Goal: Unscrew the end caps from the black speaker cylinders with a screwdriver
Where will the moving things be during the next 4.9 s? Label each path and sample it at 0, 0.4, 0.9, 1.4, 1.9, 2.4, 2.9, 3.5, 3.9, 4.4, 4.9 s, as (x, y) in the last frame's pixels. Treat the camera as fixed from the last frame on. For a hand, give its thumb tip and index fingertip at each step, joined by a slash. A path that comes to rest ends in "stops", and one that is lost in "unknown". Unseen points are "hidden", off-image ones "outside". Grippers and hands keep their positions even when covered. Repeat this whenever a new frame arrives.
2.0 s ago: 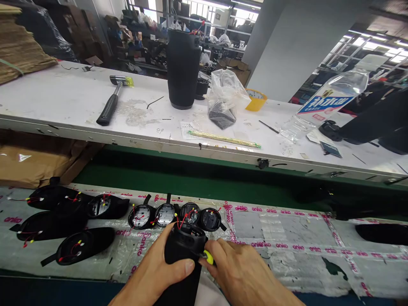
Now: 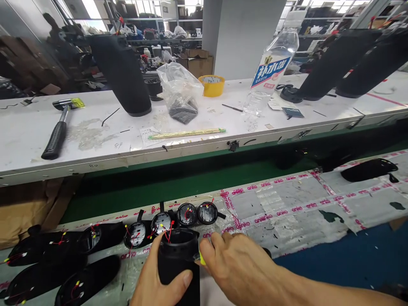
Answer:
yellow and black screwdriver: (202, 258) (201, 253) (211, 241) (207, 252) (208, 245) (210, 248) (214, 243) (207, 255) (207, 256) (200, 252) (209, 252)
left hand: (187, 264)/(171, 232) (189, 261)/(179, 231) (166, 253)/(177, 228) (180, 265)/(185, 229) (169, 249)/(188, 248) (168, 253)/(186, 235) (175, 256)/(173, 224) (178, 263)/(174, 226) (181, 257)/(171, 228) (167, 254)/(166, 223) (167, 265)/(179, 229)
right hand: (217, 260)/(209, 258) (205, 260)/(207, 260) (207, 245)/(205, 246) (210, 257)/(203, 256) (208, 250)/(210, 250) (215, 243)/(215, 248) (212, 245)/(210, 245) (208, 257)/(203, 258) (213, 260)/(210, 263) (204, 257)/(204, 257) (205, 256)/(204, 252)

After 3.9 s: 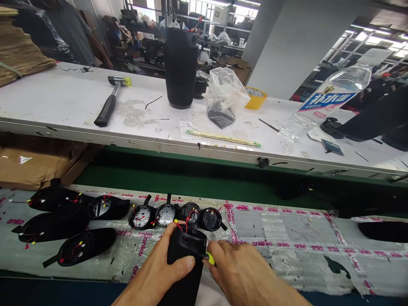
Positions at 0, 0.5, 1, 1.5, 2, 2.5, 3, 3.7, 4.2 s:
yellow and black screwdriver: (210, 258) (204, 252) (219, 255) (205, 253) (206, 255) (204, 258) (202, 259) (212, 244) (195, 253)
black speaker cylinder: (184, 266) (178, 264) (181, 263) (178, 262) (178, 264) (176, 266) (177, 262) (171, 262) (169, 263)
left hand: (191, 250)/(179, 219) (179, 242)/(176, 212) (180, 253)/(190, 223) (187, 252)/(184, 217) (192, 255)/(181, 218) (191, 259)/(179, 221) (191, 258)/(180, 221) (172, 237)/(173, 220) (178, 246)/(171, 218)
right hand: (215, 264)/(212, 266) (207, 258)/(207, 258) (216, 257)/(212, 254) (203, 259)/(206, 258) (210, 258)/(209, 259) (221, 270)/(212, 271) (218, 265)/(210, 265) (207, 244)/(209, 246) (195, 258)/(197, 260)

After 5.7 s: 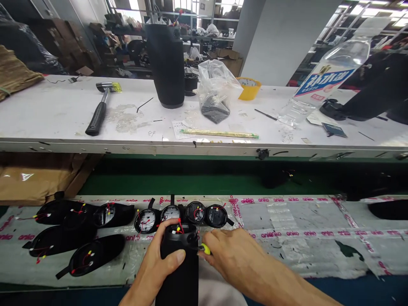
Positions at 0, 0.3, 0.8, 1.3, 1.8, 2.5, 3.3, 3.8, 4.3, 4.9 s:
yellow and black screwdriver: (205, 249) (205, 249) (207, 254) (205, 254) (216, 252) (255, 260) (236, 218) (266, 174) (350, 219) (244, 233)
black speaker cylinder: (179, 266) (179, 267) (181, 267) (183, 263) (190, 263) (214, 257) (233, 209) stops
black speaker cylinder: (278, 178) (278, 178) (278, 178) (278, 178) (278, 178) (278, 178) (278, 178) (267, 173) (301, 205) (193, 263)
left hand: (182, 247)/(178, 220) (184, 249)/(178, 221) (191, 249)/(180, 222) (193, 247)/(182, 221) (195, 254)/(193, 218) (217, 254)/(208, 203) unknown
right hand: (203, 255)/(210, 252) (202, 254)/(208, 253) (214, 255)/(213, 256) (214, 258)/(214, 261) (207, 257)/(213, 247) (232, 277)/(238, 257) (233, 219)/(232, 216) (262, 173)/(266, 170) (321, 217)/(322, 211) (236, 241)/(232, 226)

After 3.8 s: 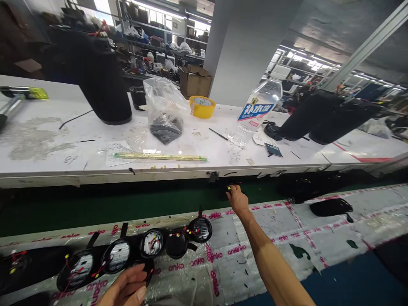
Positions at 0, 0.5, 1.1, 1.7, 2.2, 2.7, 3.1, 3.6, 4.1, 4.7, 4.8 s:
yellow and black screwdriver: (229, 189) (289, 239) (191, 279) (157, 301) outside outside outside outside outside outside outside
black speaker cylinder: (226, 190) (246, 234) outside outside outside outside hidden hidden hidden hidden hidden
right hand: (225, 189)/(229, 184) (267, 240)/(269, 230) (181, 293)/(179, 270) (164, 305)/(151, 303) outside outside outside outside outside outside outside

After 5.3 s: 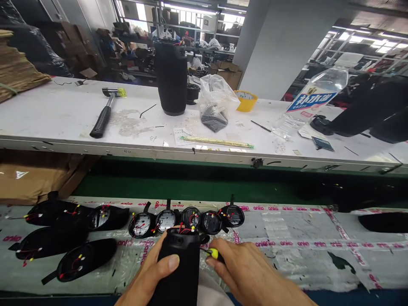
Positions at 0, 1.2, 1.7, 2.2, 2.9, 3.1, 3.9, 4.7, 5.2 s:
yellow and black screwdriver: (214, 253) (214, 236) (208, 260) (208, 263) (212, 254) (208, 256) (206, 258) stops
left hand: (178, 251)/(185, 226) (171, 264)/(186, 227) (170, 258)/(178, 228) (175, 259)/(181, 227) (175, 249)/(175, 223) (181, 255)/(176, 224) (188, 260)/(177, 228) (187, 257)/(172, 225) (188, 259)/(175, 229)
right hand: (217, 259)/(213, 254) (209, 242)/(206, 234) (204, 263)/(206, 259) (202, 264)/(208, 263) (212, 260)/(211, 257) (204, 259)/(209, 260) (209, 266)/(210, 264) (203, 262)/(207, 262) (210, 264)/(208, 265)

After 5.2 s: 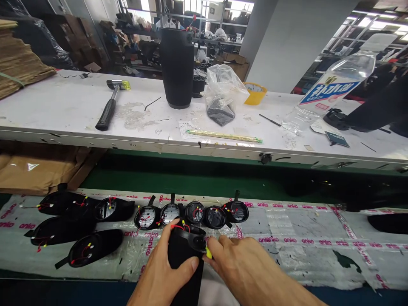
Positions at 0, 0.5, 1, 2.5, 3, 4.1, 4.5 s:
yellow and black screwdriver: (208, 252) (210, 246) (204, 248) (198, 244) (193, 244) (195, 244) (210, 255)
black speaker cylinder: (185, 262) (185, 264) (180, 265) (175, 253) (174, 253) (170, 251) (160, 252)
left hand: (192, 251)/(180, 222) (176, 243)/(168, 224) (177, 251)/(188, 229) (182, 241)/(163, 216) (178, 236)/(167, 220) (179, 240)/(157, 213) (161, 222)/(161, 222)
right hand: (214, 257)/(213, 258) (211, 249)/(213, 251) (203, 252)/(208, 251) (196, 246)/(201, 251) (189, 242)/(194, 249) (195, 248)/(197, 249) (203, 253)/(202, 247)

